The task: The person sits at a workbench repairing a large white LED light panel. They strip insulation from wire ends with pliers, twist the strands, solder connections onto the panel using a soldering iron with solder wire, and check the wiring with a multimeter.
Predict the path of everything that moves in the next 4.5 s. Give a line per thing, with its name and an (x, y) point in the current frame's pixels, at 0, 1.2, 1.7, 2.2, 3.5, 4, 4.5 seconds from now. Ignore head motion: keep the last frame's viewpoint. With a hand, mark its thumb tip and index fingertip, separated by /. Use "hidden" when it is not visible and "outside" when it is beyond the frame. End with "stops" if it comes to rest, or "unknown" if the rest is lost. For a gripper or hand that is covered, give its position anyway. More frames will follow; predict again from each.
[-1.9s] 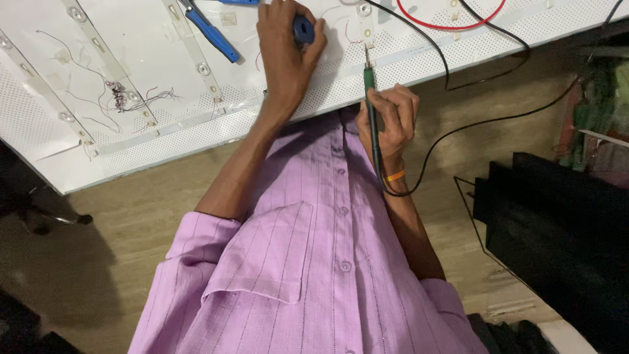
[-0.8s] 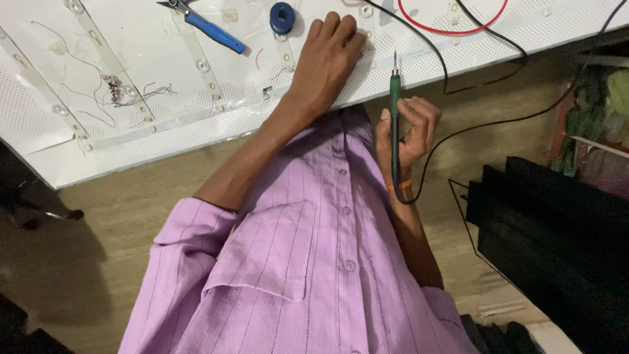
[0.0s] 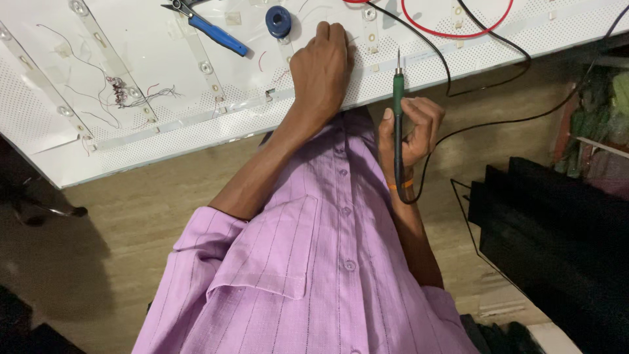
green and black soldering iron: (398, 105) (396, 105) (412, 94) (422, 76) (400, 62) (398, 97) (385, 102)
short thin red wire: (352, 44) (354, 51) hidden hidden (362, 60) (367, 49) (368, 50)
left hand: (347, 49)/(338, 42) (345, 60)/(337, 53) (356, 56)/(356, 47) (343, 63)/(340, 49) (354, 64)/(350, 61) (362, 59)/(358, 52) (364, 58)/(359, 51)
right hand: (390, 109)/(403, 103) (388, 110)/(401, 102) (402, 104)/(407, 91) (392, 84)/(402, 76) (377, 75)/(384, 68) (388, 107)/(397, 91) (377, 108)/(392, 97)

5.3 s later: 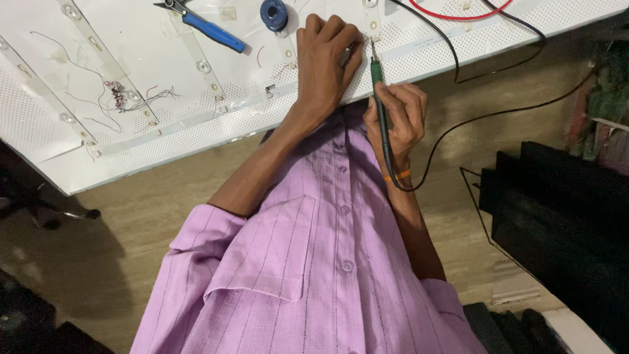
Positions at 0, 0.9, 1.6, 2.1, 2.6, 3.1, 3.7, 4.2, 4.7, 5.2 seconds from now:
green and black soldering iron: (379, 93) (376, 93) (375, 92) (381, 93) (385, 94) (408, 95) (442, 75) (488, 24) (450, 9) (405, 34)
short thin red wire: (365, 39) (364, 39) (363, 38) (363, 38) (363, 38) (358, 39) (343, 37) (343, 37) (343, 37) hidden
left hand: (362, 52)/(358, 42) (362, 47)/(356, 40) (362, 45)/(356, 37) (361, 44)/(356, 37) (360, 47)/(355, 36) (353, 49)/(344, 44) (233, 41)/(226, 42) (254, 46)/(250, 49) (343, 88)/(335, 86) (221, 91)/(215, 90)
right hand: (372, 94)/(379, 81) (371, 94)/(376, 83) (368, 95)/(367, 86) (373, 97)/(378, 88) (377, 101)/(383, 90) (400, 104)/(411, 94) (435, 79)/(448, 64) (479, 32)/(491, 13) (443, 20)/outside (399, 41)/(409, 20)

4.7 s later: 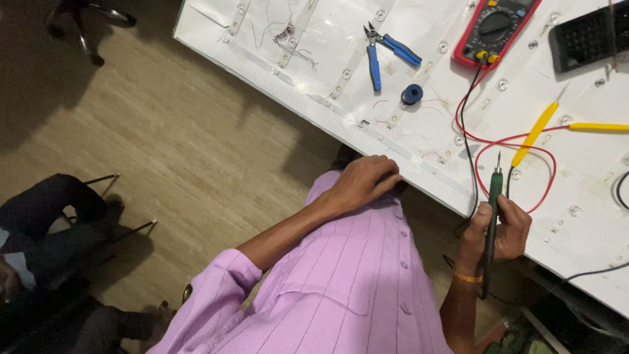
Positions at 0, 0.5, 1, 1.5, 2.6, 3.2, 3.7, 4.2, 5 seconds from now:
green and black soldering iron: (493, 204) (447, 185) (422, 180) (439, 196) (479, 253) (540, 320) outside outside outside
tangled bundle of thin wires: (286, 37) (286, 37) (288, 31) (331, 50) (403, 217) (444, 256) (483, 243) (451, 210) (425, 123)
left hand: (398, 180)/(393, 174) (330, 104)/(326, 100) (300, 26)/(292, 23) (328, 26)/(335, 33) (396, 229)/(405, 226) (432, 260)/(434, 259) (461, 231)/(456, 237) (445, 193)/(445, 203) (421, 113)/(428, 126)
right hand: (486, 205)/(501, 199) (452, 191)/(466, 186) (430, 189)/(443, 184) (440, 213)/(454, 202) (413, 231)/(445, 249) (453, 270)/(483, 298) (552, 299)/(586, 330) outside outside

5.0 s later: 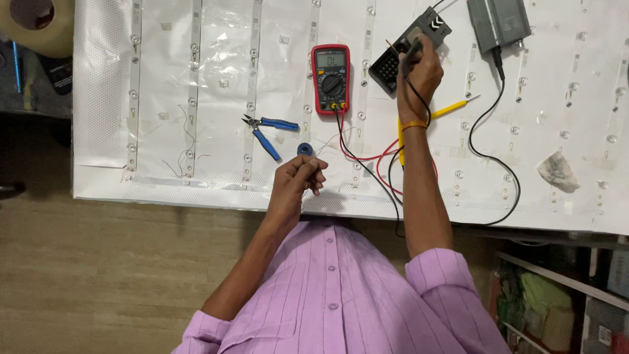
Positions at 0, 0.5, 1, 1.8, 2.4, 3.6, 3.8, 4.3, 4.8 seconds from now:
green and black soldering iron: (413, 51) (399, 65) stops
tangled bundle of thin wires: (317, 169) (313, 167) (321, 188) (325, 183) (331, 181) (327, 184) (328, 184) (308, 180) (284, 171)
left hand: (314, 161)/(324, 167) (320, 164)/(322, 163) (328, 174)/(339, 180) (328, 179)/(333, 185) (333, 171)/(346, 177) (333, 181)/(331, 187) (334, 179)/(332, 186) (318, 176)/(314, 177) (284, 166)/(284, 172)
right hand: (405, 51)/(421, 28) (345, 163)/(337, 144) (345, 166)/(342, 163) (349, 167)/(355, 164) (359, 158)/(372, 157) (348, 182)/(350, 177) (360, 177)/(356, 176) (328, 173)/(330, 157) (322, 140)/(319, 139)

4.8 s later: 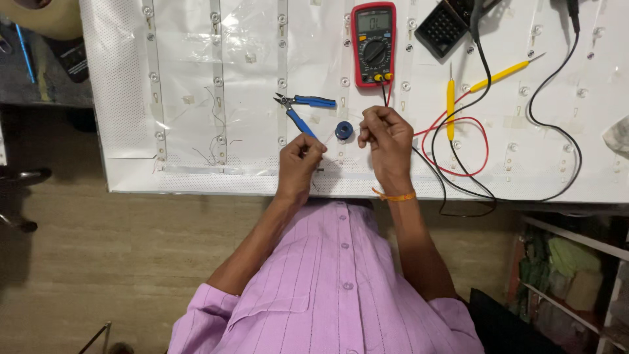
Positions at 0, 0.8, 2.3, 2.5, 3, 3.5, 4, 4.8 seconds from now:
blue-handled cutting pliers: (302, 109) (331, 143) (332, 172) (331, 171) (358, 123) (375, 121) (390, 126) (394, 127)
tangled bundle of thin wires: (321, 151) (293, 145) (302, 150) (302, 149) (299, 149) (320, 156) (326, 156) (330, 153)
left hand: (321, 145)/(322, 152) (290, 125)/(293, 133) (306, 141)/(302, 149) (305, 138)/(299, 148) (300, 129)/(304, 140) (321, 136)/(329, 142) (335, 137)/(346, 147) (338, 144)/(341, 151)
right hand: (364, 116)/(360, 114) (346, 133)/(325, 126) (347, 163)/(327, 153) (345, 160)/(331, 151) (336, 127)/(345, 105) (348, 127)/(361, 108) (361, 128)/(377, 112) (364, 128)/(383, 115)

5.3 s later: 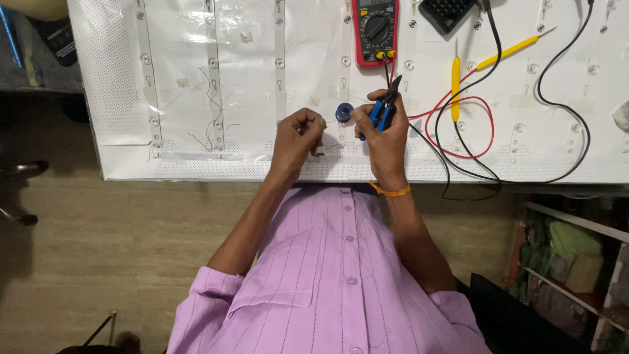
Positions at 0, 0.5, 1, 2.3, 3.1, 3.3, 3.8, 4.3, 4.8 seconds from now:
blue-handled cutting pliers: (381, 109) (414, 124) (364, 156) (361, 153) (390, 139) (371, 137) stops
tangled bundle of thin wires: (316, 138) (313, 139) (335, 146) (329, 142) (302, 98) stops
left hand: (321, 121)/(322, 129) (318, 121)/(321, 129) (344, 133)/(350, 130) (340, 133)/(344, 135) (318, 95)/(315, 93) (335, 112)/(334, 110) (395, 153)/(393, 146) (376, 132)/(377, 124) (346, 131)/(346, 134)
right hand: (357, 112)/(374, 100) (398, 124)/(407, 113) (356, 158)/(362, 140) (350, 155)/(358, 141) (376, 139)/(392, 123) (358, 141)/(372, 122) (408, 149)/(408, 143) (380, 119)/(381, 119) outside

